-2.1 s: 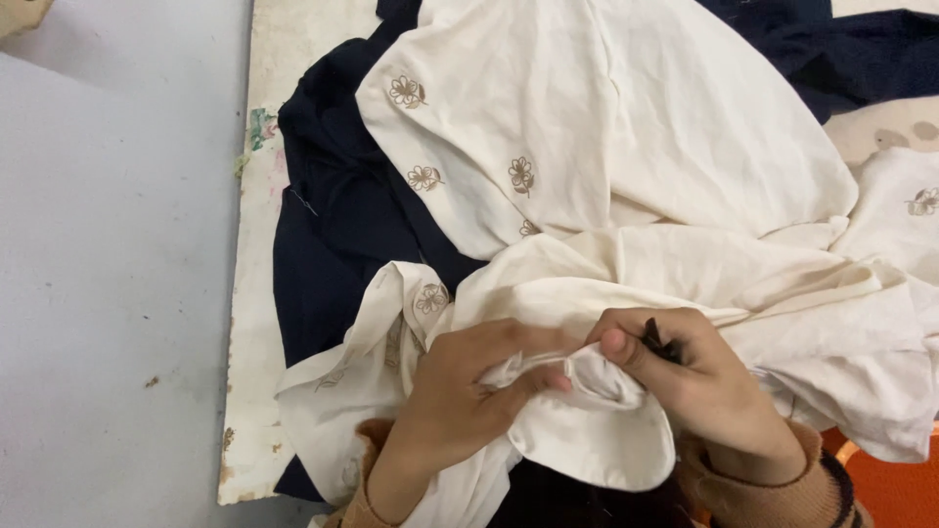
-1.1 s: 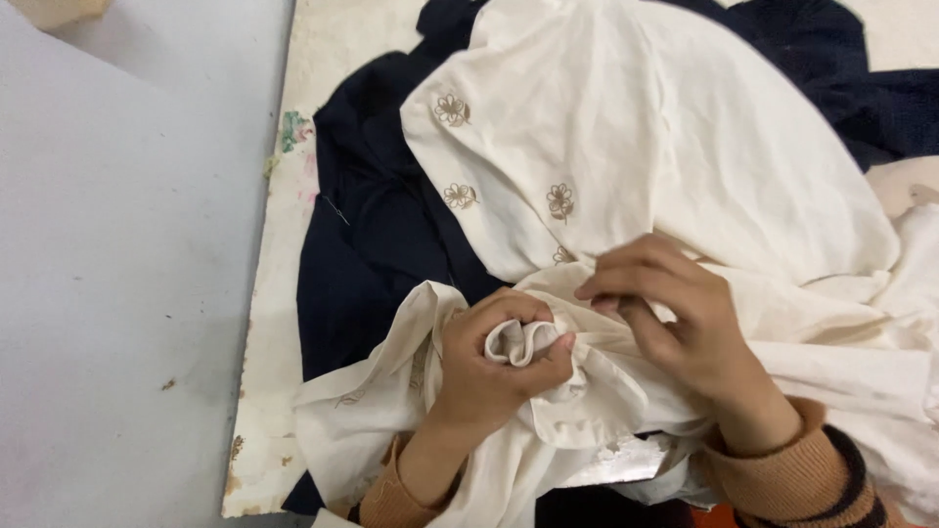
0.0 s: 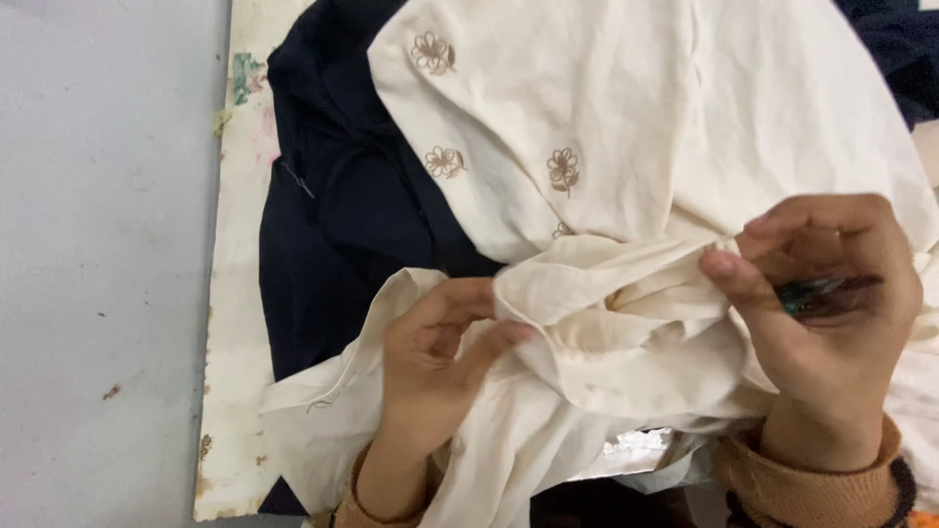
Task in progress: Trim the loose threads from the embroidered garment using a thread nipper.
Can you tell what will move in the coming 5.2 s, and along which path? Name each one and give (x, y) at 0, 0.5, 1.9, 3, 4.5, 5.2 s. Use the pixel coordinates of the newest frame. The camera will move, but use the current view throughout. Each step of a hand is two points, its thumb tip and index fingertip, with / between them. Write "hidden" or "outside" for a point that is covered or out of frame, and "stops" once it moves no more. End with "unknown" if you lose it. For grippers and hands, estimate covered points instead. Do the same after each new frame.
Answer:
cream embroidered garment: (631, 264) (653, 294) (664, 271) (695, 266) (667, 276) (657, 271)
teal-handled thread nipper: (822, 293) hidden (646, 390) (634, 359) (870, 320) (708, 315)
left hand: (533, 328)/(512, 290) (522, 327)/(494, 311) (537, 324)/(532, 313) (536, 320)/(553, 311) (533, 395)/(537, 411) (533, 382)/(537, 380)
right hand: (701, 250)/(751, 238) (675, 469)/(667, 412) (583, 352)/(560, 333) (576, 319)/(573, 283) (890, 267)/(812, 307) (680, 353)/(653, 303)

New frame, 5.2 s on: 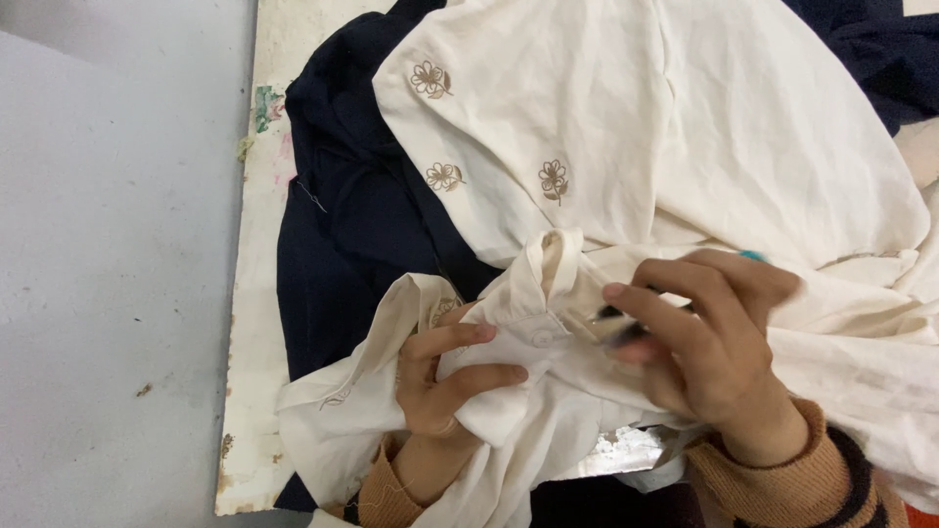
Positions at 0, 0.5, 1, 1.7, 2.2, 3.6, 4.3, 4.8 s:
cream embroidered garment: (624, 264) (632, 267) (633, 271) (629, 282) (702, 378) (665, 413) (619, 381) (635, 378)
teal-handled thread nipper: (668, 301) (687, 319) (738, 249) (855, 341) outside (687, 524) (696, 507) (695, 491)
left hand: (514, 367)/(520, 367) (515, 365)/(525, 369) (496, 288)/(504, 313) (565, 304)/(577, 269) (351, 509)/(374, 317) outside (529, 506)/(550, 503) (542, 517)/(580, 522)
right hand: (642, 336)/(621, 293) (597, 335)/(599, 330) (726, 287)/(701, 231) (566, 358)/(550, 327) (876, 390)/(861, 344) (606, 490)/(598, 497) outside/(635, 447) (644, 475)/(646, 473)

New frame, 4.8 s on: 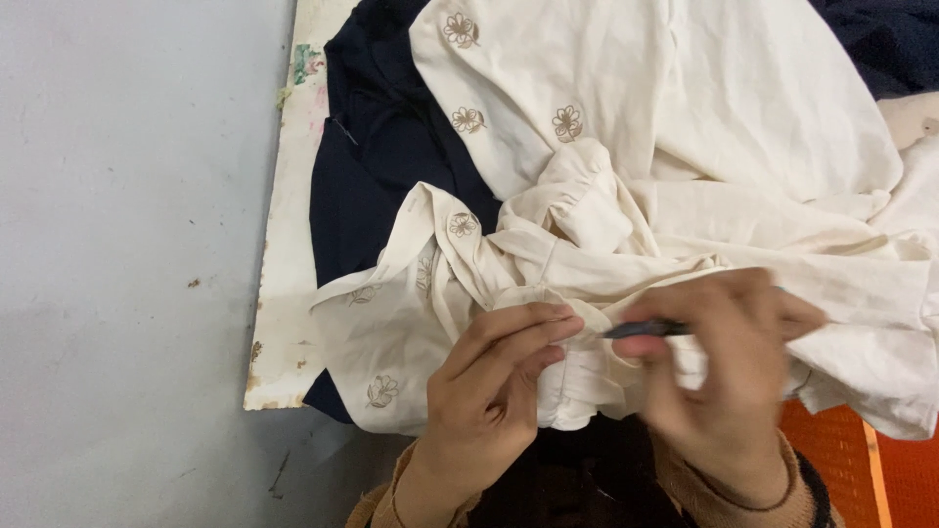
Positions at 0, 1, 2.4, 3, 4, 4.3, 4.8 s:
cream embroidered garment: (624, 217) (621, 202) (615, 204) (613, 201) (629, 209) (641, 206) (633, 211)
teal-handled thread nipper: (668, 326) (639, 316) hidden (635, 440) (803, 442) (713, 377) (758, 389)
left hand: (543, 344)/(575, 324) (544, 333)/(582, 314) (526, 381)/(533, 364) (543, 393)/(534, 410) (563, 393)/(573, 407) (575, 392)/(588, 402) (565, 383)/(579, 398)
right hand: (628, 320)/(630, 314) (593, 316)/(595, 314) (710, 385)/(722, 403) (558, 384)/(560, 372) (728, 390)/(728, 392) (689, 395)/(678, 351) (721, 434)/(726, 358)

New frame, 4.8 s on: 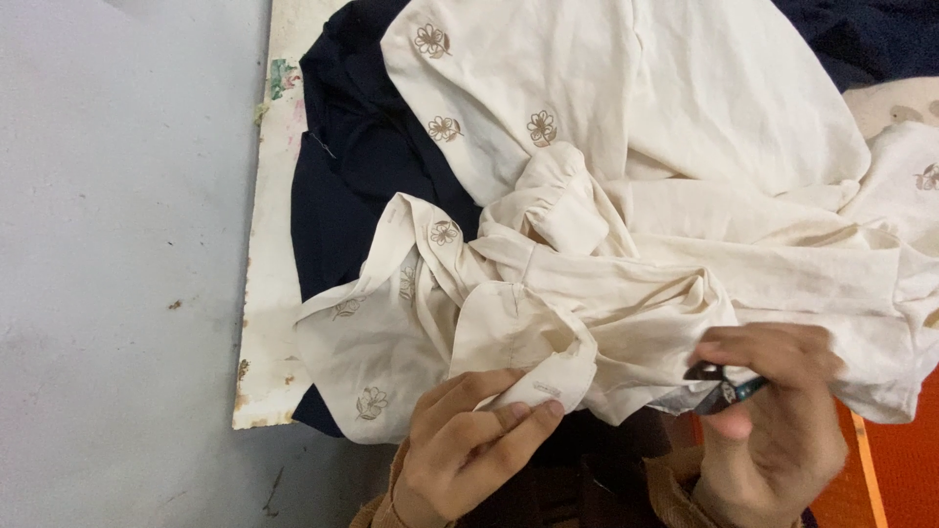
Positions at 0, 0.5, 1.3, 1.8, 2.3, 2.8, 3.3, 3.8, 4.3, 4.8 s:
cream embroidered garment: (602, 216) (596, 214) (588, 211) (591, 213) (596, 214) (592, 216) (598, 214) (582, 214) stops
teal-handled thread nipper: (731, 387) (707, 449) (707, 391) (721, 421) (679, 465) (675, 406) (684, 417) (747, 413) (631, 412) (641, 403)
left hand: (544, 390)/(556, 404) (533, 375)/(540, 369) (537, 382)/(560, 376) (536, 385)/(562, 373) (563, 407)/(578, 391) (542, 393)/(548, 412) (553, 390)/(562, 407) (498, 342)/(488, 380) (507, 342)/(521, 301) (536, 372)/(545, 375)
right hand: (694, 435)/(700, 356) (641, 413)/(650, 400) (665, 401)/(650, 371) (693, 449)/(714, 386) (596, 408)/(607, 395) (659, 431)/(660, 380) (666, 404)/(650, 393) (681, 354)/(660, 358) (577, 396)/(586, 373) (581, 378)/(585, 390)

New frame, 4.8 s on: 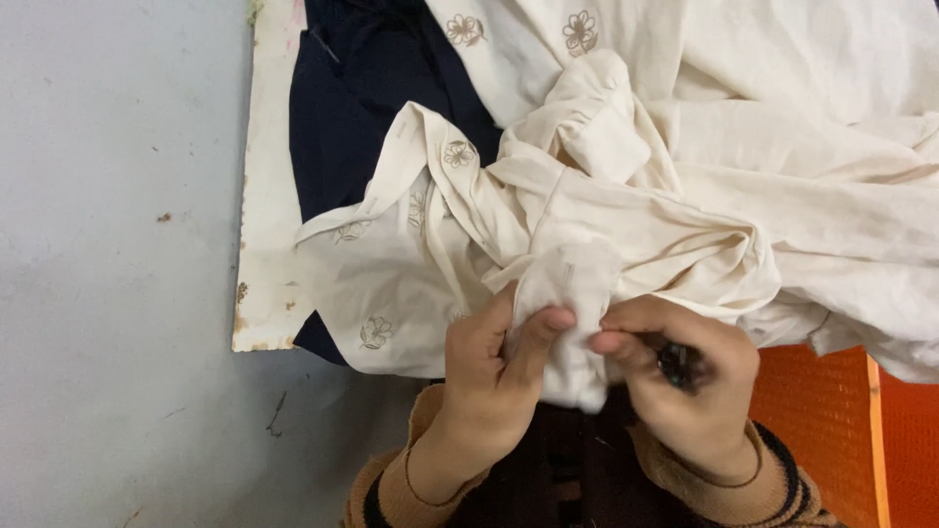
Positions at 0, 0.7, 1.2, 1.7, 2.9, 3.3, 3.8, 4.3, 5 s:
teal-handled thread nipper: (678, 364) (690, 343) (723, 357) (763, 373) (735, 428) (820, 422) (731, 462) (763, 380) (717, 360)
left hand: (560, 323)/(568, 328) (535, 311)/(539, 316) (573, 322)/(573, 323) (604, 377)/(606, 332) (538, 326)/(512, 267) (578, 367)/(522, 291) (605, 374)/(527, 304) (600, 372)/(538, 307) (602, 375)/(527, 302)
right hand: (610, 333)/(613, 346) (611, 351)/(630, 305) (780, 330)/(732, 365) (694, 377)/(685, 407) (681, 375)/(685, 384) (758, 407)/(751, 405) (677, 462)/(652, 436) (666, 398)/(665, 369) (723, 347)/(710, 337)

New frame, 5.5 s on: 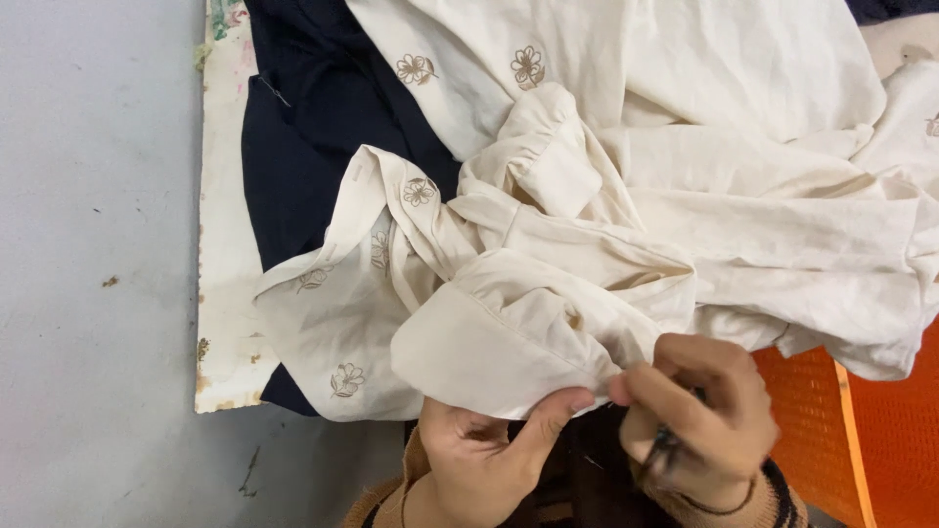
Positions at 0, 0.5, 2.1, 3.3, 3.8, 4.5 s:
teal-handled thread nipper: (668, 440) (786, 442) (637, 365) hidden (640, 415) hidden
left hand: (580, 398)/(525, 358) (565, 390)/(449, 308) (538, 361)/(503, 305) (516, 398)/(500, 412) (462, 522)/(520, 367) (518, 382)/(498, 437)
right hand: (643, 364)/(633, 369) (731, 376)/(728, 386) (606, 393)/(626, 359) unknown

